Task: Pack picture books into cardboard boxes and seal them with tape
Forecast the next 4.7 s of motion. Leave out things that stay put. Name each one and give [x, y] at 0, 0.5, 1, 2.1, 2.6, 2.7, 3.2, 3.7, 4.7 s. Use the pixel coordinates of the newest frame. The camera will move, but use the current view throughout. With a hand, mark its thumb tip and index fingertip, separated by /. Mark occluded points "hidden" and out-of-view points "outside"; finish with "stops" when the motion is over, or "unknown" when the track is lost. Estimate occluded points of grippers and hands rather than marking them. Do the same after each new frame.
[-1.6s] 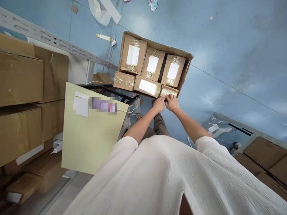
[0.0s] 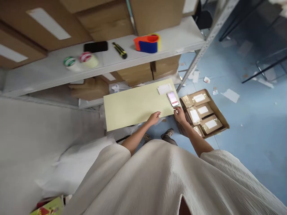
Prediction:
small orange picture book: hidden hidden [99, 196] [99, 196] [102, 192] [102, 194] [102, 196] [95, 186] [133, 116]
left hand: [158, 116]/[161, 113] [121, 128]/[123, 122] [111, 154]/[109, 147] [106, 201]/[105, 196] [106, 196]/[105, 193] [106, 197]/[105, 195] [107, 199]/[103, 203] [103, 191]/[98, 192] [134, 123]/[133, 123]
right hand: [174, 111]/[172, 109] [137, 115]/[136, 114] [115, 131]/[115, 132] [98, 191]/[100, 191] [106, 188]/[105, 186] [106, 189]/[106, 188] [101, 189]/[101, 189] [100, 175]/[100, 174] [140, 116]/[140, 115]

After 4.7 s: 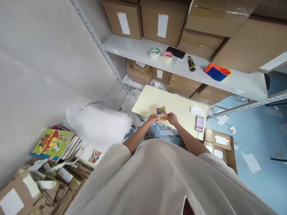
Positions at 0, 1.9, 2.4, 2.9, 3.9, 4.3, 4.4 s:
small orange picture book: [161, 113] [160, 105] [160, 106] [161, 102] [158, 104] [156, 102] [154, 102]
left hand: [159, 118]/[158, 118] [156, 110]/[158, 107] [155, 112]/[159, 108] [159, 103]/[160, 103] [156, 110]/[157, 107] [154, 103]/[155, 103] [152, 103]/[152, 102]
right hand: [167, 117]/[167, 116] [163, 112]/[164, 111] [161, 110]/[162, 110] [161, 105]/[160, 106] [159, 109]/[161, 109] [157, 104]/[157, 106] [155, 105]/[156, 107]

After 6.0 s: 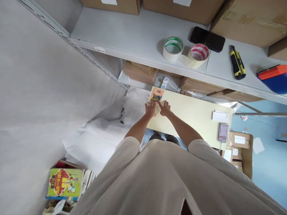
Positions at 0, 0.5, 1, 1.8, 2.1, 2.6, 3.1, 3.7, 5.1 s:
orange and blue tape dispenser: [275, 78] [275, 78] [275, 78] [272, 79] [268, 77] [229, 115] [210, 129] [213, 129] [214, 132]
left hand: [157, 116]/[156, 101] [155, 116]/[155, 101] [156, 118]/[157, 108] [187, 124]/[191, 118] [188, 128]/[191, 124] [192, 130]/[195, 125] [188, 133]/[191, 130] [186, 134]/[188, 130] [129, 166]/[128, 159]
right hand: [161, 113]/[159, 102] [164, 114]/[162, 102] [176, 126]/[177, 116] [271, 95]/outside [274, 87]/[279, 76] [228, 124]/[227, 118] [208, 135]/[207, 132] [208, 131]/[207, 129] [140, 149]/[140, 148]

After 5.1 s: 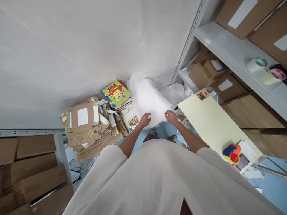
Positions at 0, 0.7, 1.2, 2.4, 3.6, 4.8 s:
white foam wrapping sheet: [156, 112] [156, 112] [148, 110] [202, 117] [201, 115] [200, 118]
left hand: [150, 118]/[151, 115] [142, 114]/[144, 110] [142, 107]/[144, 107] [195, 121]/[197, 118] [197, 103]/[197, 102] [201, 96]/[201, 96]
right hand: [166, 114]/[164, 115] [154, 115]/[152, 114] [155, 106]/[157, 107] [218, 125]/[218, 124] [208, 129]/[207, 127] [205, 129]/[205, 127]

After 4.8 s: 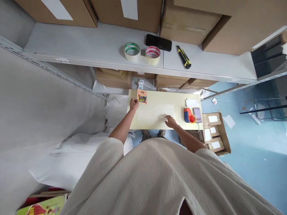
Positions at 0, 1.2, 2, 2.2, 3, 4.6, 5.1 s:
small orange picture book: [142, 97] [161, 113] [161, 112] [161, 112] [161, 112] [160, 111] [157, 110]
white foam wrapping sheet: [155, 115] [161, 116] [156, 115] [155, 114] [157, 114] [158, 112] [156, 111]
left hand: [137, 101]/[137, 100] [156, 119]/[156, 118] [156, 121]/[156, 117] [155, 120]/[156, 117] [161, 118]/[161, 115] [157, 117]/[156, 113] unknown
right hand: [166, 121]/[164, 117] [171, 118]/[173, 116] [162, 120]/[161, 116] [161, 120]/[161, 116] [165, 117]/[165, 117] [164, 114]/[164, 112] [161, 111]/[161, 112]

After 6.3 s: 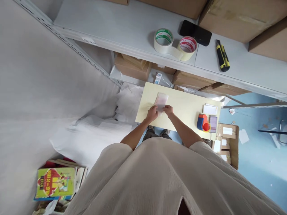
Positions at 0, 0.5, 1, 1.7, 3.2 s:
small orange picture book: [161, 102] [150, 93] [149, 94] [152, 96] [152, 96]
white foam wrapping sheet: [161, 102] [150, 94] [150, 94] [152, 96] [152, 96]
left hand: [156, 112]/[158, 107] [148, 105]/[150, 100] [149, 107]/[151, 101] [152, 127]/[150, 120] outside
right hand: [163, 109]/[163, 107] [153, 100]/[153, 99] [156, 102]/[156, 101] [164, 118]/[165, 117] outside

